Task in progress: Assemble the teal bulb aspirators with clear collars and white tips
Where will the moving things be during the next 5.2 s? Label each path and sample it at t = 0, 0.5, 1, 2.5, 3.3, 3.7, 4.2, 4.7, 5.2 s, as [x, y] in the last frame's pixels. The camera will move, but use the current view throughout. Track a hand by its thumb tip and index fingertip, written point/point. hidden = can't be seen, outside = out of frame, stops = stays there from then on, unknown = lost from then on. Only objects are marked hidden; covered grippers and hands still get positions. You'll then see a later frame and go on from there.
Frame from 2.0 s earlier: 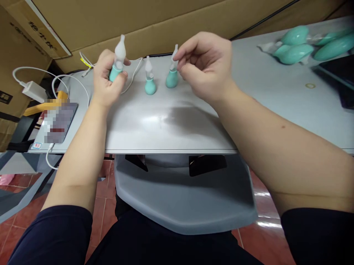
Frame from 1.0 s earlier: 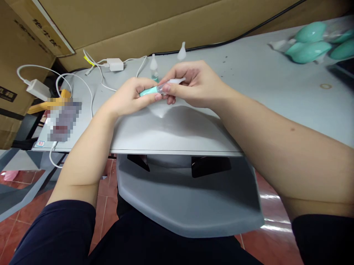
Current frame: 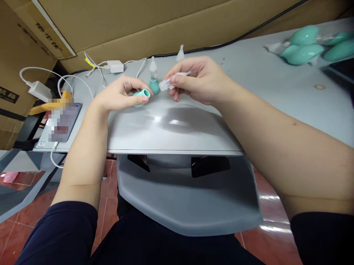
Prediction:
teal aspirator bulb: [142, 96] [137, 90] hidden [135, 93] stops
white aspirator tip: [179, 77] [170, 84] [162, 83] [144, 115] stops
clear plastic collar: [165, 85] [164, 97] [153, 91] [144, 83] [151, 85] [153, 85] [154, 86] [155, 87] [155, 91]
left hand: [154, 102]/[150, 98] [141, 91]/[139, 82] [161, 97]/[153, 88] [152, 84]/[143, 77] [162, 88]/[148, 85] [162, 86]/[148, 85] [162, 87]/[150, 86] [163, 88]/[149, 87] [159, 95]/[150, 91]
right hand: [162, 84]/[167, 83] [153, 94]/[163, 88] [148, 91]/[157, 84] [146, 115]/[139, 115] [145, 86]/[152, 87] [144, 79]/[156, 85] [148, 83]/[157, 81] [146, 85]/[158, 86] [147, 90]/[160, 91]

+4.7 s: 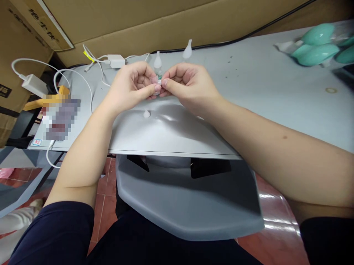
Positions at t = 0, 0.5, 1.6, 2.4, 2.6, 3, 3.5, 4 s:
white aspirator tip: [147, 114] [147, 114] [147, 114] [147, 114] [147, 114] [147, 114] [147, 114] [143, 99]
clear plastic collar: [158, 85] [158, 90] [157, 87] [147, 87] [134, 95] [138, 100] [138, 108] [138, 108]
left hand: [167, 86]/[152, 84] [163, 93]/[153, 88] [162, 85]/[152, 85] [157, 87]/[143, 84] [139, 100]/[137, 89] [138, 105]/[141, 98] [137, 105]/[139, 101] [145, 102]/[138, 100]
right hand: [149, 82]/[161, 83] [150, 88]/[163, 88] [154, 83]/[162, 84] [161, 85]/[163, 87] [155, 97]/[155, 99] [153, 102]/[153, 106] [153, 104]/[151, 104] [140, 110]/[143, 109]

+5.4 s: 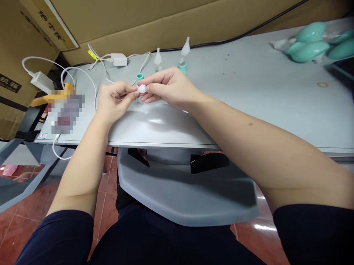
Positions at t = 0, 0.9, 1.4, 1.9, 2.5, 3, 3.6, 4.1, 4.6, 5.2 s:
white aspirator tip: [142, 89] [142, 89] [142, 87] [141, 86] [139, 106] stops
teal aspirator bulb: [156, 76] [156, 76] [156, 76] [156, 76] [156, 76] [156, 76] [156, 76] [156, 76] [160, 69] [156, 67]
white aspirator tip: [158, 58] [158, 58] [158, 58] [158, 58] [158, 58] [158, 58] [158, 58] [158, 61] [176, 48] [181, 41]
clear plastic collar: [159, 68] [159, 68] [159, 68] [159, 68] [159, 68] [159, 68] [158, 70] [157, 71] [167, 59] [168, 56]
left hand: [141, 93]/[138, 92] [141, 93]/[139, 91] [140, 92]/[137, 91] [140, 91]/[138, 90] [131, 108]/[137, 107] [137, 111]/[141, 109] [135, 93]/[137, 91] [151, 82]/[151, 67] [166, 70]/[169, 68] [173, 68]/[170, 73]
right hand: [138, 89]/[138, 87] [134, 85]/[139, 85] [134, 84]/[140, 85] [136, 87]/[141, 88] [149, 103]/[146, 101] [154, 108]/[149, 109] [159, 80]/[158, 75] [154, 75]/[160, 68] [162, 54]/[179, 53] [163, 38]/[172, 47]

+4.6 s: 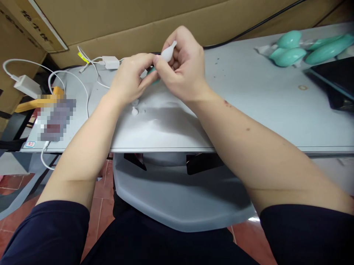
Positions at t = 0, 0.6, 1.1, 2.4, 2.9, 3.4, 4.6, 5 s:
teal aspirator bulb: [153, 74] [148, 73] [150, 75] [156, 85] stops
white aspirator tip: [168, 53] [173, 46] [192, 27] [163, 57] [161, 60] [160, 103] [161, 110] [161, 110]
clear plastic collar: [159, 63] [160, 60] [174, 46] [153, 65] [151, 66] [144, 62] [152, 72] [152, 66]
left hand: [159, 74]/[162, 72] [165, 73]/[163, 77] [160, 74]/[156, 68] [159, 75]/[158, 72] [154, 73]/[142, 80] [146, 65]/[146, 56] [153, 72]/[144, 68] [152, 67]/[144, 64]
right hand: [154, 59]/[171, 57] [155, 43]/[164, 52] [172, 11]/[177, 32] [148, 64]/[154, 62] [149, 70]/[154, 64] [166, 106]/[159, 108] [144, 77]/[158, 70] [147, 65]/[150, 67]

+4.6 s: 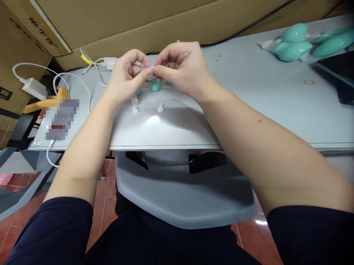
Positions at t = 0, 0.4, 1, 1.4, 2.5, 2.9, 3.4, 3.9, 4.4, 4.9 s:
clear plastic collar: [151, 71] [151, 66] [152, 70] [153, 71] [151, 68] [154, 69] [152, 66] [153, 65] [146, 61] [155, 94]
left hand: [152, 72]/[144, 68] [151, 67]/[144, 64] [153, 71]/[146, 68] [156, 74]/[148, 71] [156, 70]/[148, 67] [159, 71]/[149, 69] [153, 66]/[145, 65] [158, 67]/[145, 67] [158, 64]/[144, 67] [155, 97]/[152, 93]
right hand: [143, 77]/[157, 69] [146, 65]/[149, 66] [148, 72]/[156, 67] [153, 75]/[157, 71] [151, 68]/[160, 67] [155, 73]/[164, 67] [153, 65]/[156, 63] [154, 66]/[161, 67] [160, 59]/[168, 60] [170, 96]/[168, 100]

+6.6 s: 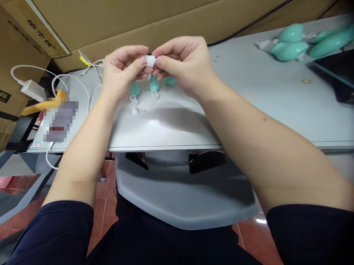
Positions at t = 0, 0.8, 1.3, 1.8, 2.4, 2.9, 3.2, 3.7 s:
white aspirator tip: [150, 61] [152, 69] [152, 66] [151, 63] [151, 60] [156, 102] [155, 108] [153, 109]
left hand: [150, 55]/[147, 49] [156, 65]/[151, 65] [149, 67]/[142, 61] [151, 61]/[142, 60] [151, 60]/[141, 57] [156, 103]/[153, 101] [152, 111]/[153, 106] [161, 94]/[155, 93]
right hand: [145, 55]/[152, 58] [149, 72]/[155, 69] [149, 64]/[154, 63] [149, 59]/[150, 60] [151, 58]/[157, 59] [171, 104]/[166, 107] [169, 108]/[166, 111] [181, 46]/[187, 45]

